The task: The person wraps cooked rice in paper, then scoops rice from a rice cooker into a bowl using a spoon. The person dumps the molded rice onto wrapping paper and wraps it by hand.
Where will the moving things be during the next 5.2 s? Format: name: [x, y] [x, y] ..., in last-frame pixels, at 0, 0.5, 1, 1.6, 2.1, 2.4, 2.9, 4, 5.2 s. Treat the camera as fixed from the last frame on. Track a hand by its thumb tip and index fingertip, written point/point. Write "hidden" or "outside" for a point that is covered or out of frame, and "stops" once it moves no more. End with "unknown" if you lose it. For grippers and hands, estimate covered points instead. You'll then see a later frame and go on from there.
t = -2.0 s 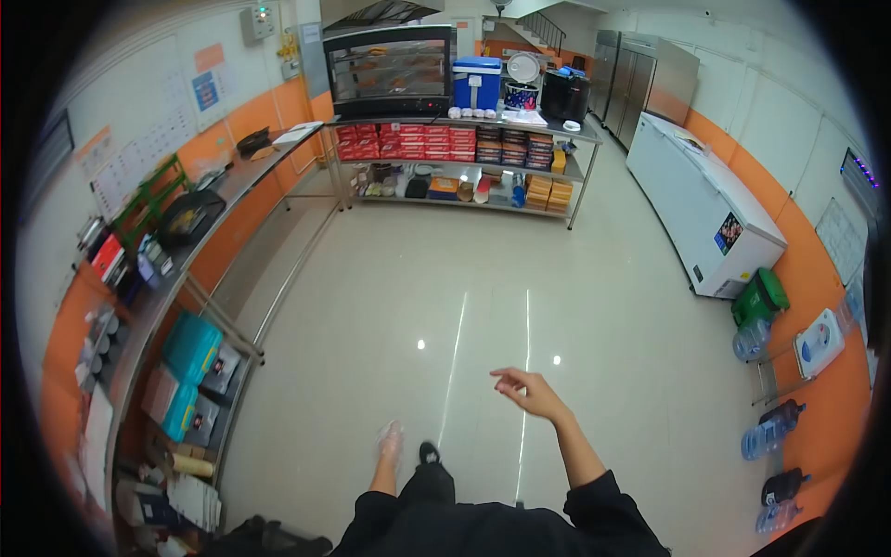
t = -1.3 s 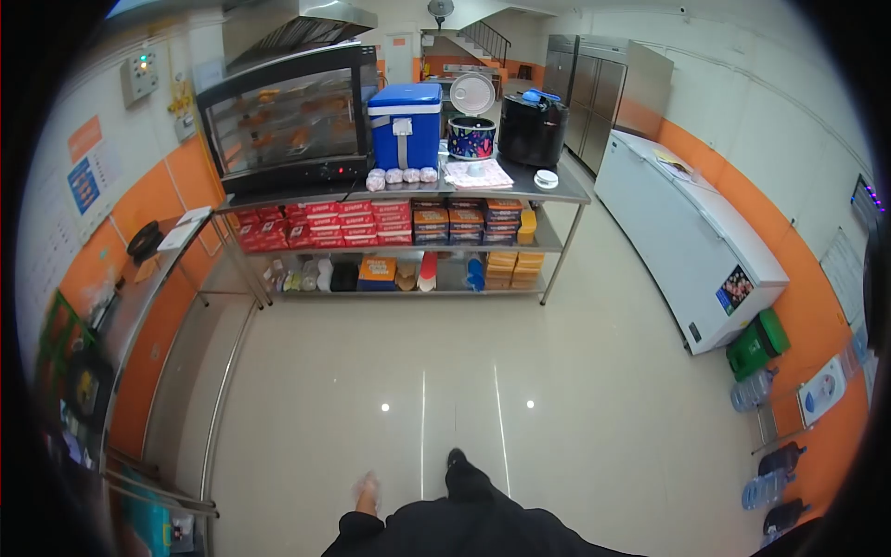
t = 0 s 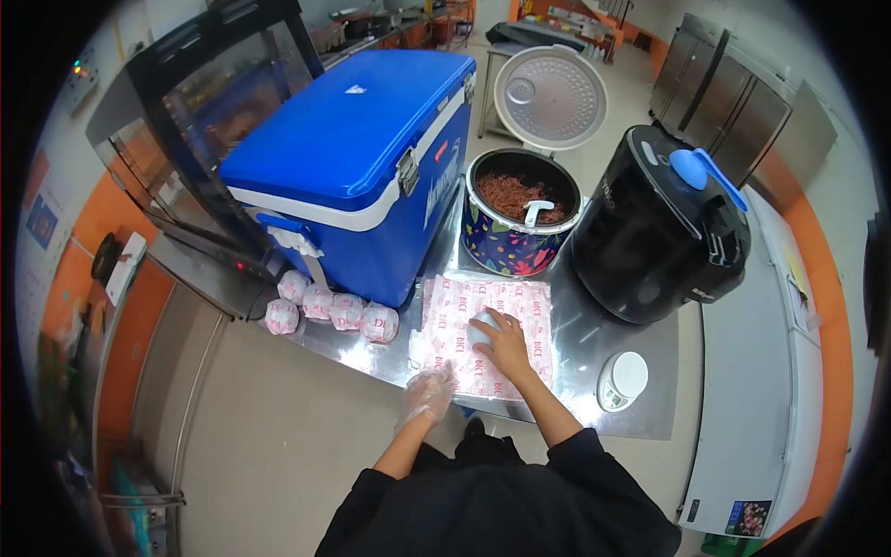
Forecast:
small light blue bowl: [482, 329] [480, 327] [595, 332] [596, 340] stops
pink-printed wrapping paper sheet: [483, 338] [483, 338] [483, 338] [486, 336] [487, 341] [486, 348] [484, 334] [483, 319] [481, 331]
left hand: [452, 370]/[447, 371] [441, 363]/[439, 370] [451, 338]/[445, 351] [509, 388]/[505, 374] [454, 357]/[446, 353] [439, 344]/[437, 337] [428, 314]/[423, 312] [498, 334]/[498, 308] [483, 320]/[482, 316]
right hand: [475, 346]/[471, 319] [478, 350]/[468, 318] [581, 339]/[599, 335] [549, 385]/[555, 389] [561, 356]/[554, 363] [556, 340]/[561, 332] [542, 326]/[541, 339] [524, 295]/[535, 282] [495, 340]/[493, 323]

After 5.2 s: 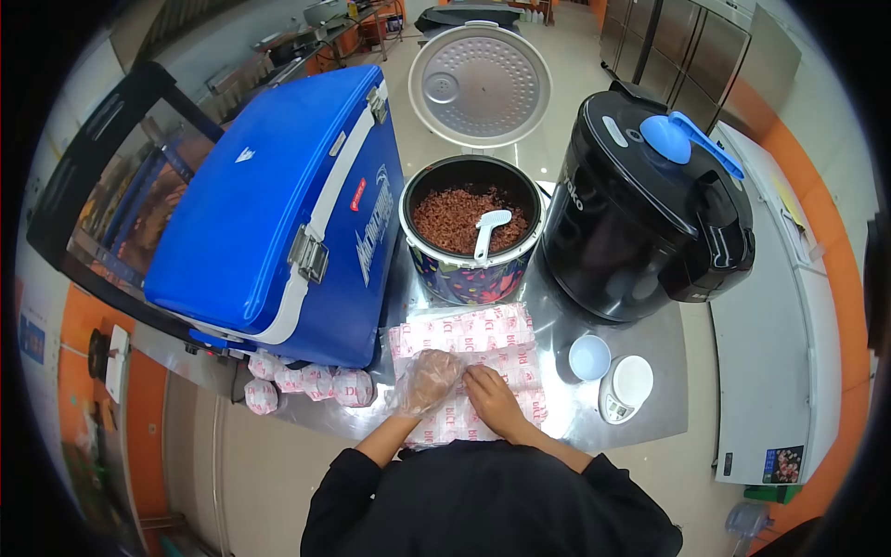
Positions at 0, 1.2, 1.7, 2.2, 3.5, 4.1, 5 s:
pink-printed wrapping paper sheet: [459, 373] [466, 373] [468, 368] [466, 380] [450, 391] [321, 479] [338, 540]
left hand: [455, 370]/[453, 367] [436, 400]/[441, 380] [432, 366]/[428, 357] [437, 401]/[442, 390] [432, 416]/[430, 377] [350, 501]/[313, 481] [348, 553]/[343, 550]
right hand: [472, 391]/[466, 374] [506, 391]/[498, 377] [500, 361]/[495, 347] [497, 390]/[492, 378] [476, 387]/[466, 369] [328, 465]/[308, 459] [317, 517]/[322, 526]

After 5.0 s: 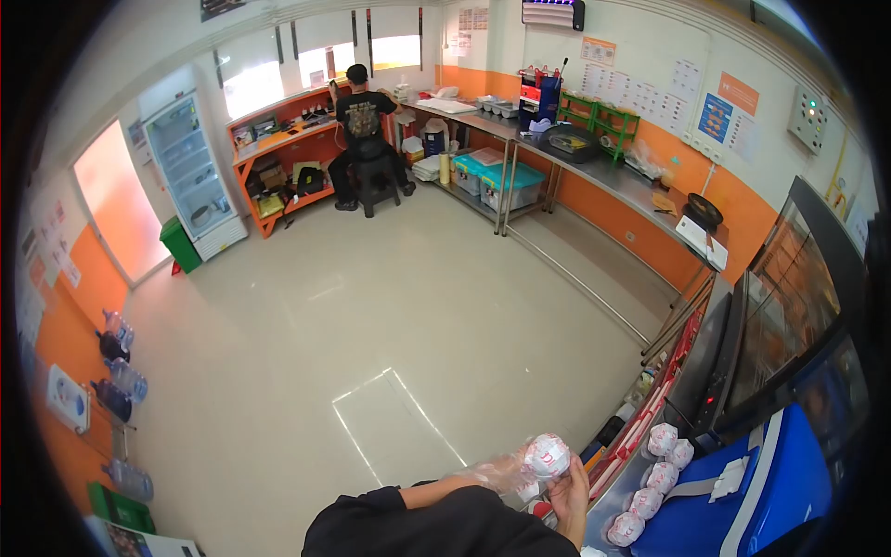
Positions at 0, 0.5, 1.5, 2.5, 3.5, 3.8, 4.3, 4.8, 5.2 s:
pink-printed wrapping paper sheet: [546, 457] [555, 465] [554, 476] [584, 475] [652, 471] [652, 464] stops
left hand: [537, 465]/[531, 447] [541, 484]/[529, 487] [562, 450]/[567, 467] [603, 454]/[600, 460] [658, 480]/[662, 450] [655, 476]/[668, 446] [657, 470]/[660, 433] [663, 433]/[664, 421] [673, 433]/[676, 407]

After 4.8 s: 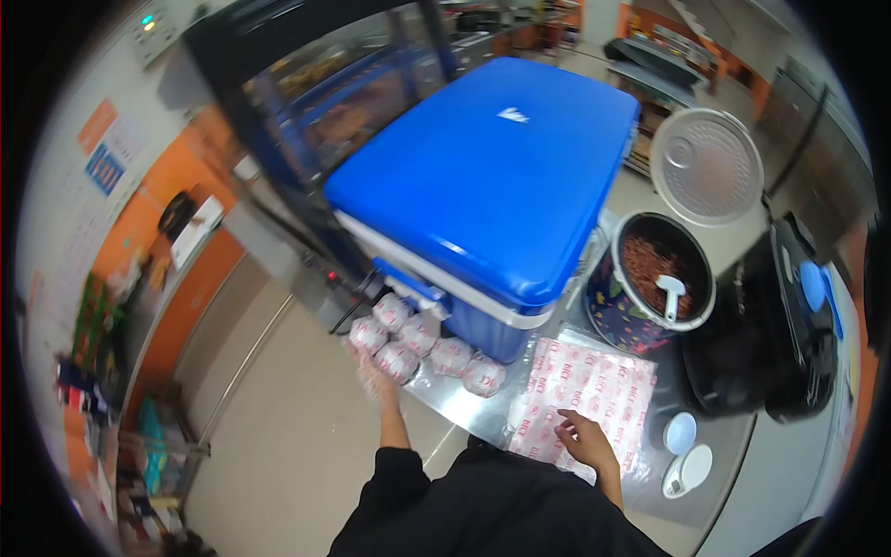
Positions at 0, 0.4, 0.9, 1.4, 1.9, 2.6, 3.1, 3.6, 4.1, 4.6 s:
small light blue bowl: [679, 433] [682, 431] [633, 404] [579, 361] [578, 352] [579, 358] [569, 353] [606, 331] stops
white rice paddle: [672, 292] [672, 292] [672, 292] [681, 274] [647, 259] [644, 267] [681, 248] [668, 266] [653, 275] [659, 277]
left hand: [362, 351]/[351, 341] [354, 375]/[325, 364] [630, 373]/[644, 381] [558, 330]/[581, 334] [558, 321]/[575, 325] [569, 330]/[581, 334] [557, 332]/[560, 329] [614, 303]/[608, 291] [616, 303]/[610, 291] [605, 303]/[602, 294]
right hand: [556, 429]/[558, 413] [666, 430]/[686, 422] [621, 436]/[661, 371] [687, 288]/[695, 277] [668, 268]/[668, 271] [661, 267]/[662, 263] [702, 261]/[700, 262] [677, 255]/[680, 256] [655, 264]/[653, 265] [660, 266]/[656, 270]

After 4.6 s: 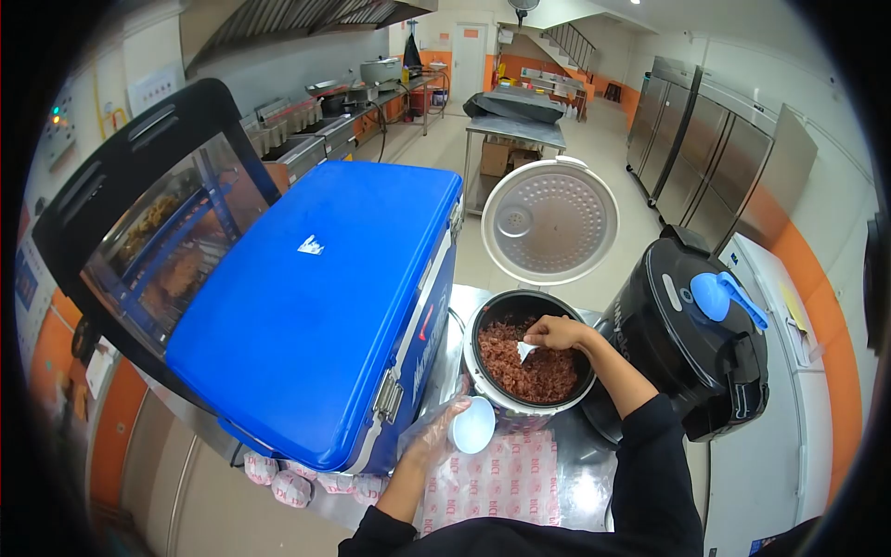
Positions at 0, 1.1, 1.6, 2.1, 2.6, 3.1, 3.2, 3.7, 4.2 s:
small light blue bowl: [471, 425] [517, 323] [537, 338] [528, 327] [533, 320] [530, 323] [532, 326] [536, 333] [522, 322]
white rice paddle: [526, 350] [569, 323] [564, 330] [548, 332] [568, 322] [550, 333] stops
left hand: [460, 404]/[463, 389] [516, 291]/[509, 288] [532, 303]/[536, 316] [513, 297]/[542, 302] [510, 296]/[534, 297] [506, 301]/[529, 296] [509, 305]/[532, 300] [513, 306]/[540, 309] [491, 302]/[518, 297]
right hand: [522, 341]/[522, 344] [572, 311]/[577, 320] [577, 331]/[574, 323] [571, 328]/[572, 328] [592, 363]/[596, 343] [574, 366]/[567, 350] stops

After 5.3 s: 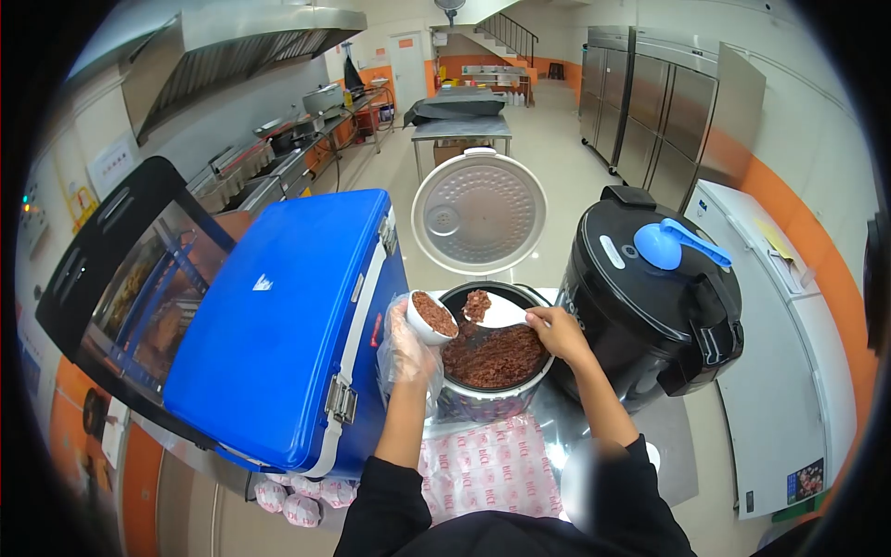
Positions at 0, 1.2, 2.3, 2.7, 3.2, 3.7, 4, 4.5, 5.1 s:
small light blue bowl: [432, 319] [479, 323] [477, 321] [476, 320] [473, 322] [452, 326] [462, 362] [563, 495] [649, 463]
white rice paddle: [498, 312] [489, 326] [490, 324] [501, 325] [495, 330] [515, 323] [509, 363] [527, 367] [527, 367]
left hand: [396, 300]/[416, 292] [451, 302]/[473, 297] [441, 305]/[465, 299] [449, 291]/[478, 294] [445, 298]/[473, 295] [418, 307]/[444, 301] [419, 344]/[458, 335] [523, 471]/[541, 480] [494, 473]/[488, 495]
right hand: [525, 316]/[525, 314] [516, 356]/[505, 337] [510, 359]/[503, 339] [545, 358]/[525, 335] [542, 357]/[520, 333] [541, 343]/[534, 336] [526, 368]/[525, 363] [545, 519]/[589, 464] [627, 469]/[676, 452]

